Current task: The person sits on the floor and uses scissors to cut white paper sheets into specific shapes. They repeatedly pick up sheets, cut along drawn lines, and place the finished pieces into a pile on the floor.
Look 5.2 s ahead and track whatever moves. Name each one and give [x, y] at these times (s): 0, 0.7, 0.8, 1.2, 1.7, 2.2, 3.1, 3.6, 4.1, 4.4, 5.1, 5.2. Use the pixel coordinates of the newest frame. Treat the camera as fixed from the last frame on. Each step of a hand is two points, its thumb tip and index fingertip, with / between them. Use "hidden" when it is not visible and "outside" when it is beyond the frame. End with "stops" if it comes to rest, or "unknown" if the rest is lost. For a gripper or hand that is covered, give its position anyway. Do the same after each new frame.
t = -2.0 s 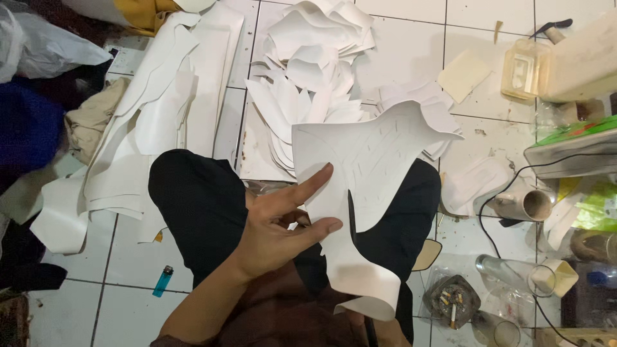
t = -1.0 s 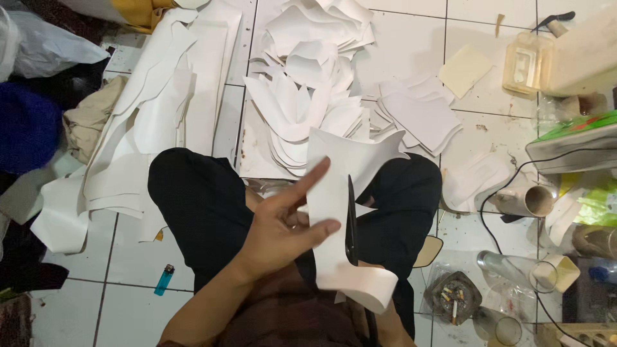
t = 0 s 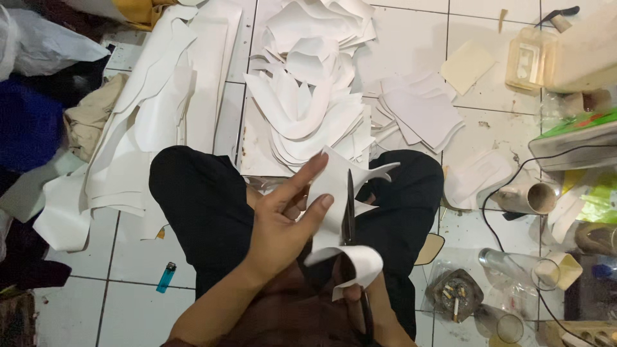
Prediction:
black scissors: [350, 241] [353, 239] [354, 238] [351, 237] [351, 235] [352, 227] [427, 219] [419, 217] [431, 219] [423, 233] [408, 225] [406, 226]
curved white paper strip: [330, 222] [335, 224] [335, 223] [331, 220] [329, 219] [329, 215] [366, 230] [351, 228] [310, 199] [321, 175] [311, 128] [311, 127]
white paper piece with dashed markings: [366, 178] hidden hidden hidden hidden hidden hidden hidden hidden hidden [326, 202] [326, 202]
left hand: [330, 208]/[323, 168] [333, 218]/[336, 181] [332, 217]/[337, 180] [324, 212]/[335, 178] [321, 214]/[336, 182] [319, 201]/[319, 161] [327, 205]/[340, 204] [333, 201]/[357, 200] [287, 196]/[298, 193] [311, 174]/[306, 180] [305, 131]/[296, 155] [312, 136]/[289, 148]
right hand: [362, 265]/[354, 267] [352, 273]/[347, 273] [354, 279]/[343, 265] [357, 278]/[359, 282] [354, 287]/[352, 294] [343, 266]/[344, 279] [387, 279]/[371, 252] [384, 280]/[368, 255] [416, 233]/[403, 244] [406, 240]/[397, 252] [390, 235]/[379, 249] [389, 234]/[379, 249]

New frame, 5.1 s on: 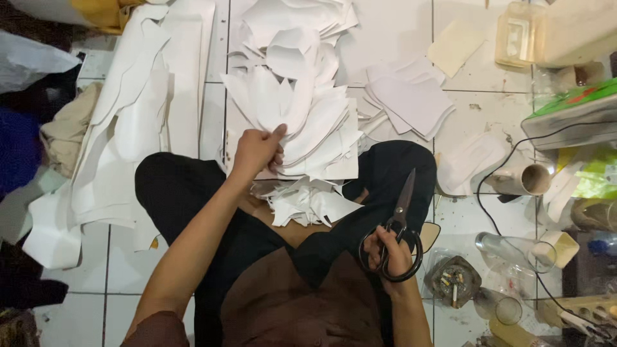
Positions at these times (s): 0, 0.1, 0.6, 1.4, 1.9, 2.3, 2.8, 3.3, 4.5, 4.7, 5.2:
black scissors: [398, 220] [397, 221] [399, 222] [397, 218] [410, 194] [403, 183] [355, 249] [348, 251] [344, 247] stops
curved white paper strip: [289, 130] [287, 129] [286, 159] stops
white paper piece with dashed markings: [313, 202] [313, 202] [313, 202] [327, 193] [327, 207] [315, 200] [288, 185] [302, 213] [303, 210] [301, 210] [297, 219]
left hand: [286, 132]/[278, 158] [293, 136]/[271, 151] [264, 101]/[271, 78] [315, 191]/[312, 189] [299, 195]/[298, 211] [332, 235]/[327, 213] [294, 203]/[277, 168] [308, 232]/[292, 190] [304, 226]/[292, 186] [301, 228]/[291, 185] [302, 237]/[300, 189]
right hand: [380, 232]/[371, 246] [380, 231]/[370, 247] [382, 233]/[374, 247] [376, 230]/[369, 244] [363, 225]/[360, 222] [350, 212]/[356, 227] [350, 282]/[347, 261] [352, 304]/[327, 244] [347, 297]/[330, 280] [338, 285]/[340, 277] [337, 276]/[342, 283]

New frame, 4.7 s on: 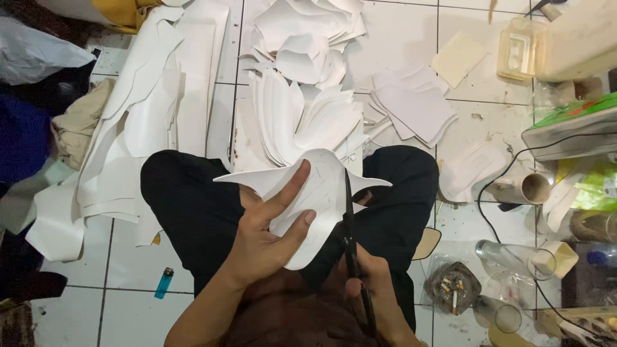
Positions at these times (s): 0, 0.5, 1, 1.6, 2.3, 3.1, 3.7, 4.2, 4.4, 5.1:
black scissors: [350, 241] [351, 240] [349, 242] [351, 245] [335, 235] [343, 248] [343, 254] [347, 244] [346, 245] [349, 250]
white paper piece with dashed markings: [311, 200] [307, 208] [298, 209] [293, 218] [273, 191] [274, 182] [273, 177] [294, 189] [292, 188] [297, 196]
left hand: [310, 219]/[303, 176] [311, 226]/[312, 180] [302, 228]/[311, 182] [294, 235]/[317, 194] [312, 196]/[288, 170] [310, 204]/[295, 174] [307, 201]/[289, 172] [321, 215]/[288, 179] [318, 216]/[294, 182] [297, 216]/[304, 205]
right hand: [343, 279]/[344, 272] [341, 271]/[346, 278] [351, 286]/[335, 271] [358, 292]/[346, 280] [327, 260]/[324, 278] [350, 296]/[334, 294] [335, 288]/[328, 284] [345, 284]/[336, 278] [333, 267]/[326, 255] [361, 292]/[336, 282]

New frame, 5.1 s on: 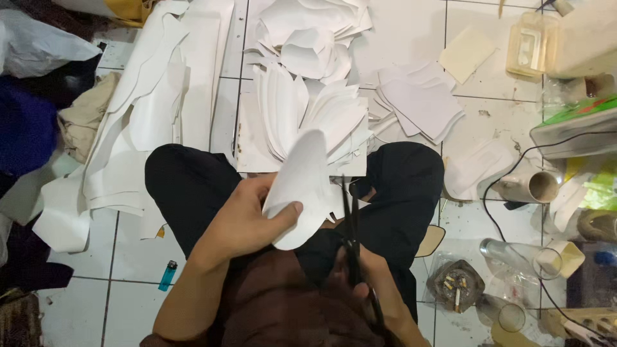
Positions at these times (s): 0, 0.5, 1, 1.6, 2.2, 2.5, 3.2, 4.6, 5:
white paper piece with dashed markings: [301, 191] [314, 201] [311, 196] [329, 212] [326, 223] [323, 223] [303, 218] [299, 195] [303, 201]
left hand: [300, 211]/[307, 200] [309, 221]/[312, 222] [317, 210]/[316, 194] [324, 204]/[320, 219] [329, 216]/[335, 209] [327, 213]/[332, 215] [317, 212]/[323, 213] [324, 195]/[321, 231] [325, 196]/[324, 220]
right hand: [363, 287]/[338, 277] [344, 275]/[344, 278] [350, 286]/[340, 293] [341, 269]/[334, 277] [347, 259]/[333, 237] [353, 243]/[349, 243] [349, 275]/[342, 274] [336, 269]/[347, 279] [352, 284]/[337, 282]

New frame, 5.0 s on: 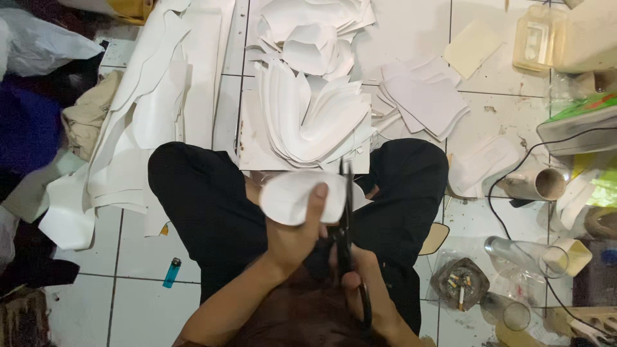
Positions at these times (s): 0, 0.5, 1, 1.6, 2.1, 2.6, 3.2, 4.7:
black scissors: [345, 236] [345, 237] [347, 244] [346, 241] [349, 241] [385, 218] [398, 208] [404, 209]
white paper piece with dashed markings: [303, 198] [303, 191] [309, 183] [318, 191] [324, 196] [333, 252] [341, 190] [308, 46]
left hand: [325, 193]/[325, 217] [318, 191]/[320, 210] [318, 188]/[309, 206] [325, 197]/[322, 208] [334, 200]/[334, 215] [326, 262]/[329, 243] [332, 193]/[326, 187] [327, 212]/[317, 192]
right hand: [353, 282]/[338, 279] [354, 280]/[341, 275] [341, 282]/[326, 277] [356, 282]/[347, 283] [336, 264]/[348, 280] [358, 257]/[354, 253] [358, 218]/[366, 222] [383, 207]/[378, 215]

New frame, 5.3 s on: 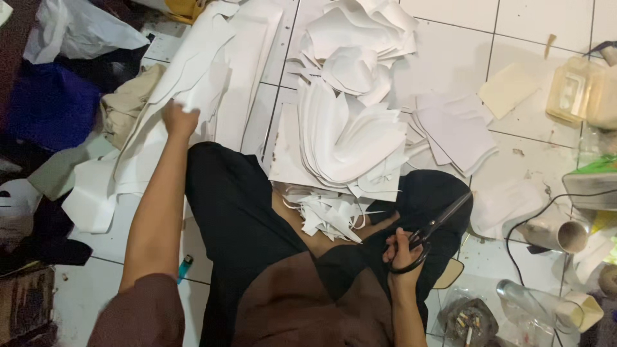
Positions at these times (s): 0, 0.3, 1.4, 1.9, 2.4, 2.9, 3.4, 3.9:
black scissors: [424, 236] [425, 239] [497, 252] [390, 305] [385, 299] [389, 290] [404, 242] [437, 224]
wide white paper sheet: [198, 101] [197, 112] [406, 237] [405, 240] [391, 251] [352, 258] [329, 109] [352, 206]
left hand: [203, 109]/[186, 104] [189, 134]/[171, 126] [369, 260]/[401, 223] [361, 258]/[409, 213] [355, 263]/[405, 226] [364, 270]/[412, 236] [326, 144]/[308, 128] [383, 248]/[349, 204]
right hand: [401, 234]/[395, 241] [401, 237]/[395, 245] [414, 260]/[414, 257] [398, 345]/[358, 295] [400, 344]/[388, 335] [409, 333]/[350, 281] [399, 257]/[384, 273] [380, 246]/[392, 241]

